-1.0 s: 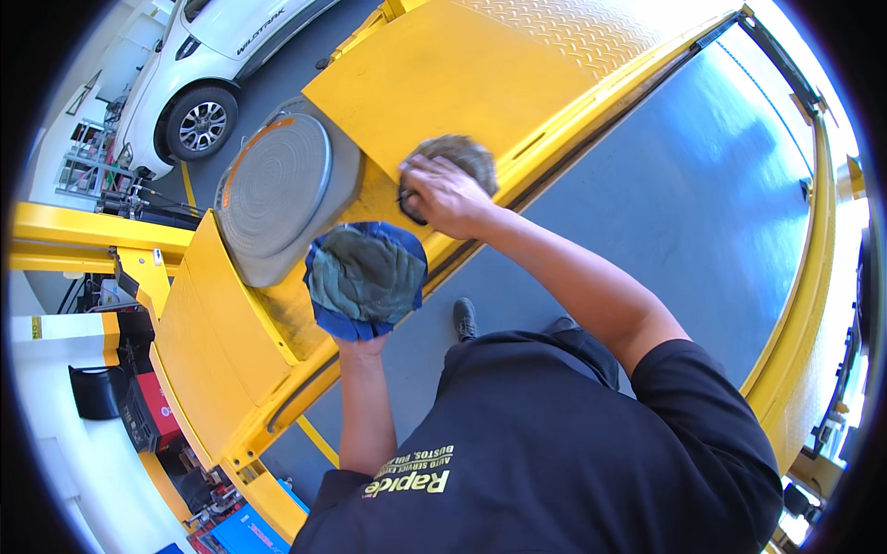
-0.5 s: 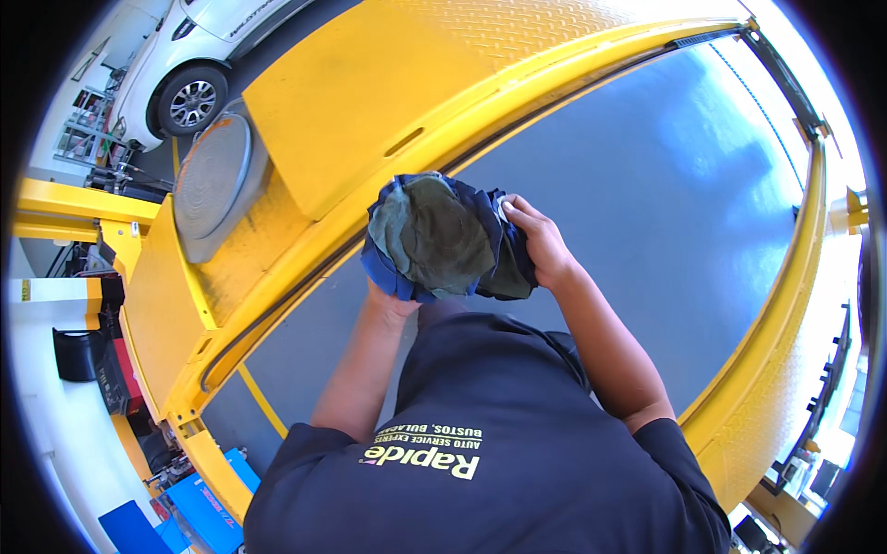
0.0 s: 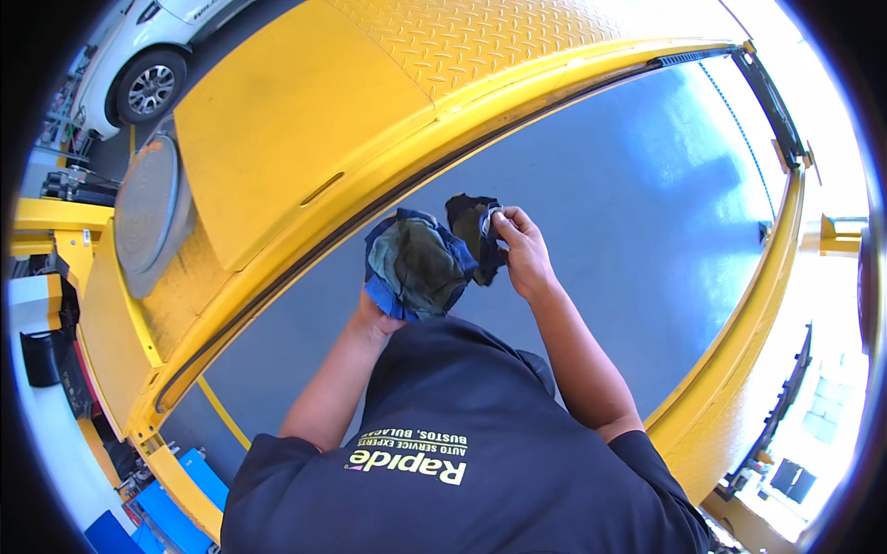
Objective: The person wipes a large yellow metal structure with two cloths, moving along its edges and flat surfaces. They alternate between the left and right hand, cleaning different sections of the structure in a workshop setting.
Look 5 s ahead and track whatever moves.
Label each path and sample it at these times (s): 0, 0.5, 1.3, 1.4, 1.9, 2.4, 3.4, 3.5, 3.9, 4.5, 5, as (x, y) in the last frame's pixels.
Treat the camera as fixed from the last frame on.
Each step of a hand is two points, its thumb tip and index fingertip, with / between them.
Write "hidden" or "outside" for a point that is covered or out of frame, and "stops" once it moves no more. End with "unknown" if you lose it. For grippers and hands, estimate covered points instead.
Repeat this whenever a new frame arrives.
blue-edged grey-green cloth: (416, 265) (466, 216) (563, 191) (561, 186) (569, 149) (562, 151) (446, 137) (381, 174) (486, 111) (408, 149) (509, 103)
dark olive and black cloth: (475, 235) (517, 207) (593, 192) (587, 187) (596, 155) (659, 109) (666, 92) (673, 101) (656, 90) (646, 88) (655, 94)
left hand: (388, 239)/(426, 228) (484, 188)/(505, 189) (564, 165)/(577, 165) (560, 165)/(574, 164) (560, 132)/(579, 134) (555, 146)/(540, 153) (452, 124)/(431, 152) (396, 157)/(373, 190) (497, 89)/(456, 111) (420, 133)/(387, 156) (509, 86)/(479, 118)
right hand: (499, 212)/(492, 216) (543, 165)/(533, 163) (606, 129)/(591, 154) (592, 135)/(578, 152) (607, 144)/(590, 130) (651, 116)/(636, 99) (646, 88)/(651, 97) (654, 93)/(655, 103) (641, 84)/(641, 99) (634, 67)/(623, 80) (638, 74)/(638, 95)

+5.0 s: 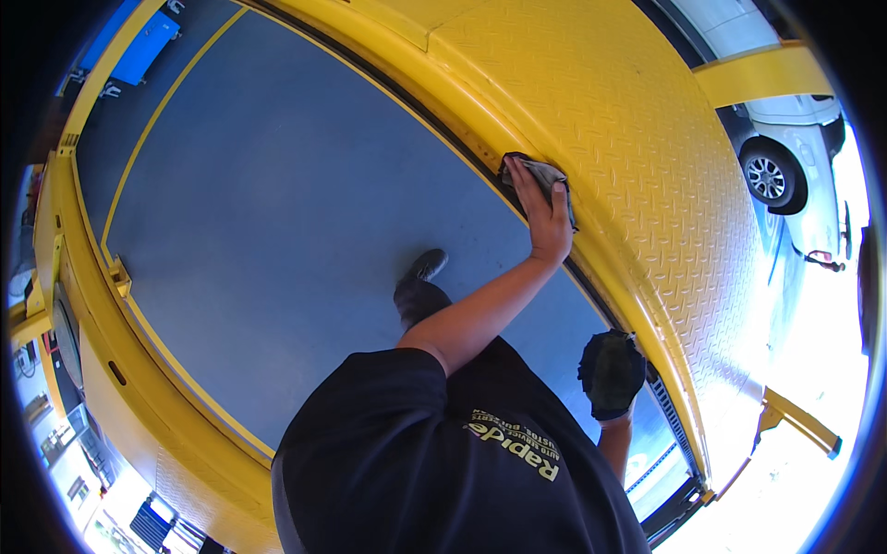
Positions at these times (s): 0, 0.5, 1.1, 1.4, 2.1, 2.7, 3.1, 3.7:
blue-edged grey-green cloth: (539, 186) (372, 32) (533, 165) (614, 263) (584, 226) (588, 238) (530, 152) (532, 141)
dark olive and black cloth: (613, 373) (592, 379) (576, 412) (599, 463) (611, 452) (645, 424) (642, 425) (652, 419)
left hand: (559, 178)/(511, 158) (342, 9)/(361, 4) (537, 159)/(497, 146) (623, 259)/(589, 232) (598, 214)/(546, 194) (606, 230)/(554, 200) (537, 148)/(488, 132) (539, 132)/(492, 123)
right hand: (632, 345)/(604, 350) (619, 354)/(594, 349) (595, 406)/(579, 390) (612, 447)/(600, 441) (627, 435)/(612, 432) (657, 399)/(641, 406) (655, 401)/(639, 404) (668, 394)/(648, 399)

